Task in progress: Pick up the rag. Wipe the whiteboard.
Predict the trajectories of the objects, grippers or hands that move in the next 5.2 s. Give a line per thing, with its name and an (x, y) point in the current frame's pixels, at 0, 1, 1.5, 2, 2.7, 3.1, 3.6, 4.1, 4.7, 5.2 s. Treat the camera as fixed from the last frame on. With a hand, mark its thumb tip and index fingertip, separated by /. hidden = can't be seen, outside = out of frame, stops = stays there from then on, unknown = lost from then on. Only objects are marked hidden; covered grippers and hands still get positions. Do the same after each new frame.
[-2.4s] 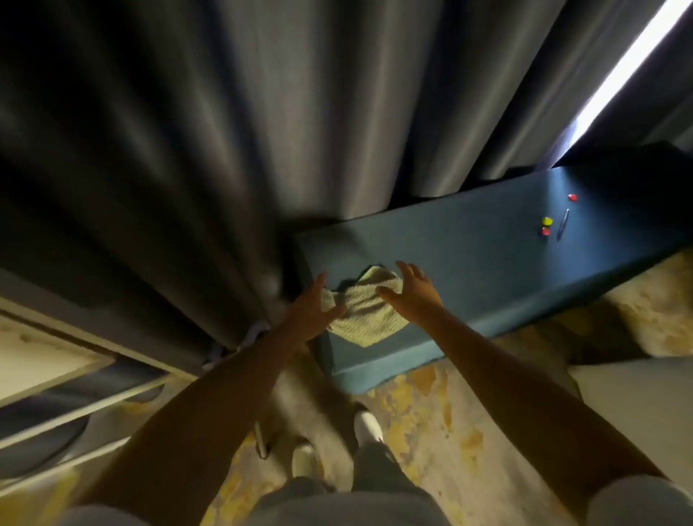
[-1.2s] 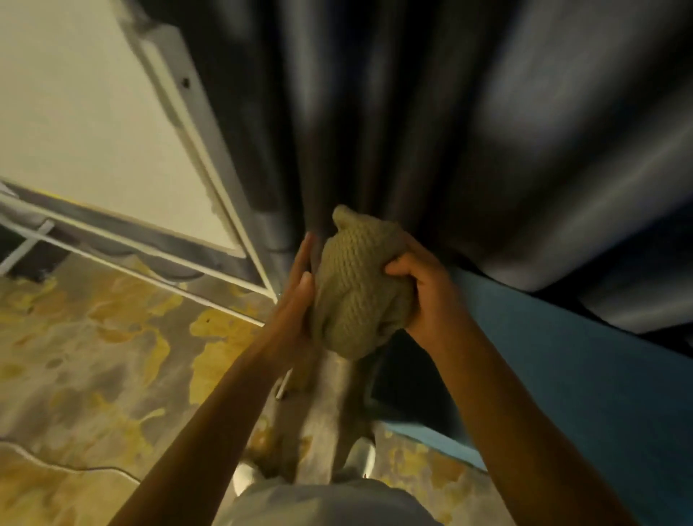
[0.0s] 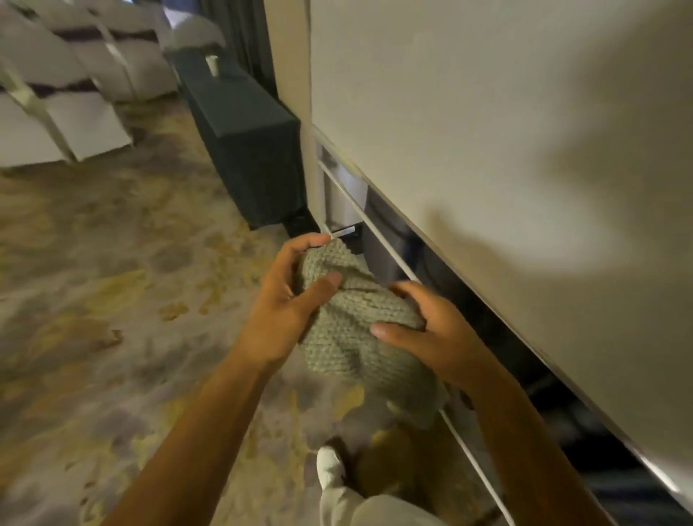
green knitted rag: (363, 329) (249, 47) outside outside outside outside outside outside outside outside
left hand: (342, 274)/(329, 239) (244, 15)/outside outside outside outside outside outside outside outside outside
right hand: (376, 327)/(376, 286) (271, 28)/outside outside outside outside outside outside outside outside outside

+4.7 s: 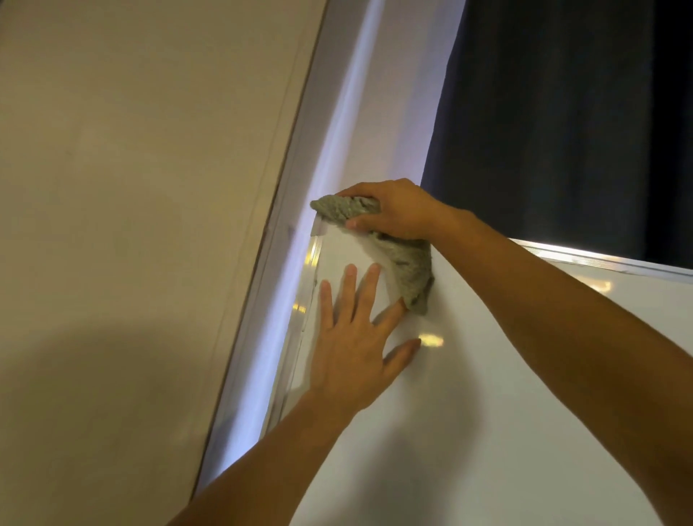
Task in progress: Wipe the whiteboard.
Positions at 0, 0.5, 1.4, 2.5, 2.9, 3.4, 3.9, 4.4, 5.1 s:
green knitted rag: (388, 239) (426, 250) (513, 262) (666, 290) outside outside outside outside outside
left hand: (413, 335)/(400, 292) (415, 336)/(406, 289) (430, 338)/(421, 291) (520, 345)/(504, 292) (611, 378)/(609, 322) (643, 395)/(642, 339) outside outside outside
right hand: (347, 220)/(340, 194) (391, 227)/(378, 200) (481, 240)/(457, 213) (627, 269)/(605, 235) (656, 274)/(629, 239) outside outside outside outside

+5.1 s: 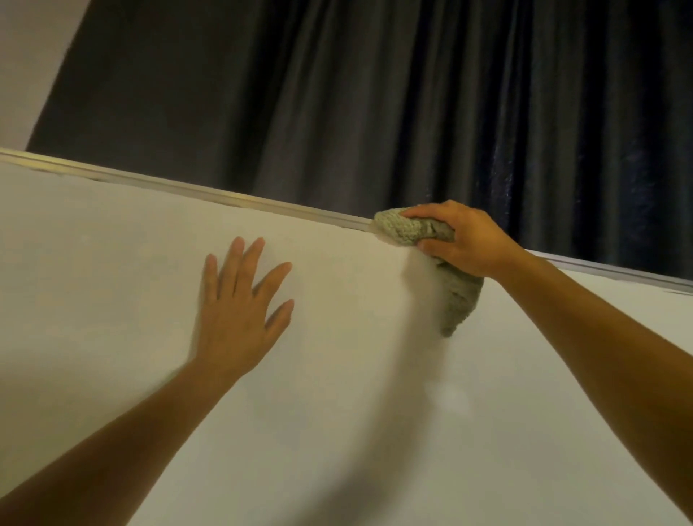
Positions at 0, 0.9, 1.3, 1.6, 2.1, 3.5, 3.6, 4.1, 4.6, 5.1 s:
green knitted rag: (440, 258) (589, 289) (588, 288) (652, 301) outside outside outside outside (689, 498) outside
left hand: (290, 301)/(280, 256) (444, 322)/(442, 275) (552, 344)/(551, 292) (536, 341)/(535, 293) (674, 361)/(667, 312) (654, 363)/(633, 318) (659, 363)/(632, 316) (657, 412)/(640, 371) (644, 460)/(622, 417) (666, 496)/(645, 450)
right hand: (418, 247)/(404, 214) (557, 272)/(547, 244) (557, 268)/(545, 242) (623, 284)/(611, 259) (679, 293)/(668, 272) outside outside outside (685, 472)/(682, 436) outside

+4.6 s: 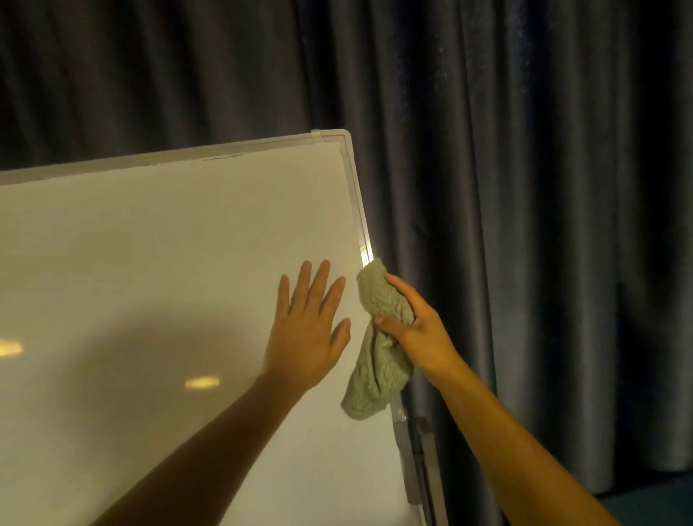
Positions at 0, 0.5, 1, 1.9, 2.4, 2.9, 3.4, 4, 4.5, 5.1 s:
green knitted rag: (379, 345) (419, 424) (425, 437) (415, 469) outside outside outside (444, 497) outside outside
left hand: (348, 317)/(335, 275) (379, 346)/(367, 302) (395, 360)/(369, 316) (384, 353)/(360, 315) (378, 354)/(357, 313) (391, 364)/(359, 315) (397, 359)/(375, 314) (384, 363)/(367, 322) stops
right hand: (378, 318)/(386, 276) (422, 397)/(409, 355) (449, 438)/(447, 407) (424, 485)/(439, 448) outside outside outside/(477, 495) (442, 478)/(434, 459) outside outside/(425, 494)

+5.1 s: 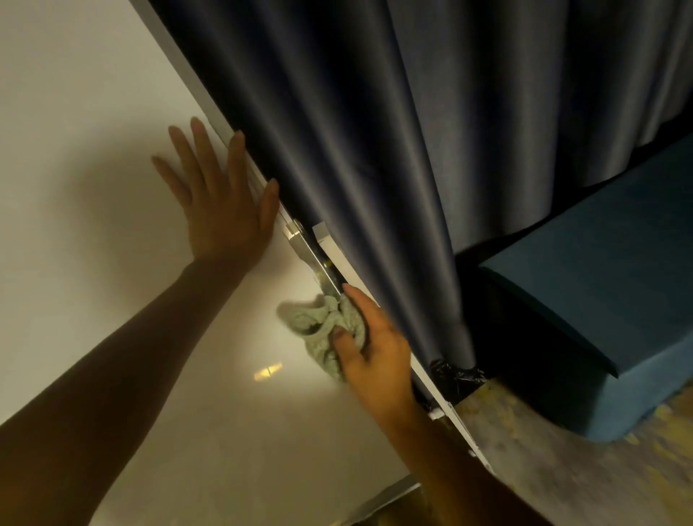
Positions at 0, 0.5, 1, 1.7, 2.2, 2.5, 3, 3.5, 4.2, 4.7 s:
green knitted rag: (327, 328) (317, 335) (324, 348) (380, 435) (410, 460) (419, 486) (432, 466) (413, 486) (401, 476) (396, 487)
left hand: (270, 175)/(231, 129) (266, 180)/(224, 132) (286, 228)/(251, 180) (283, 298)/(248, 232) (285, 291)/(249, 229) (294, 294)/(259, 230) (384, 414)/(395, 359) (367, 431)/(385, 372) (362, 432)/(388, 372) (362, 430)/(389, 378)
right hand: (339, 325)/(348, 288) (334, 330)/(339, 293) (338, 338)/(341, 302) (381, 426)/(383, 404) (406, 448)/(404, 429) (413, 474)/(407, 447) (424, 464)/(436, 432) (429, 489)/(432, 471) (396, 476)/(422, 465) (392, 484)/(438, 489)

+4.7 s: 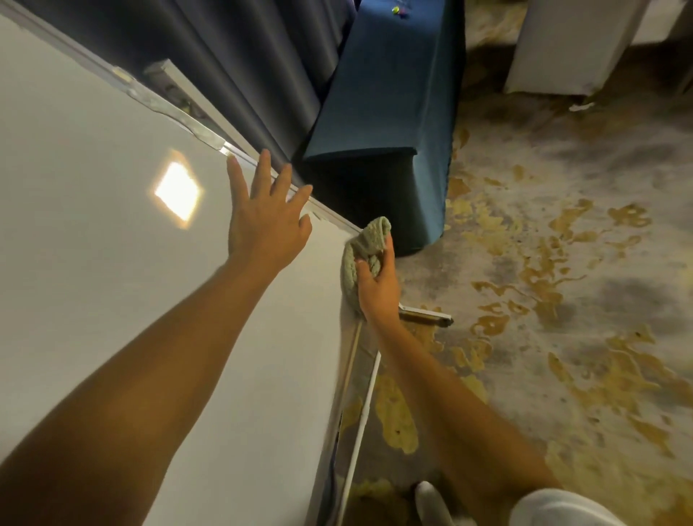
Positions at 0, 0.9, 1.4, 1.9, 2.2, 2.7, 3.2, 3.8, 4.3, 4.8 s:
green knitted rag: (364, 261) (363, 255) (354, 290) (344, 377) (363, 328) (346, 370) (306, 521) outside outside outside
left hand: (315, 220)/(305, 175) (336, 237)/(331, 184) (319, 255)/(313, 198) (318, 270)/(306, 216) (295, 389)/(283, 331) (283, 429)/(270, 365) (271, 464)/(257, 398) outside outside outside
right hand: (360, 259)/(385, 234) (364, 245)/(376, 228) (356, 281)/(366, 265) (340, 369)/(351, 345) (362, 318)/(376, 297) (347, 363)/(358, 340) (312, 519)/(324, 481) outside/(321, 504) outside outside

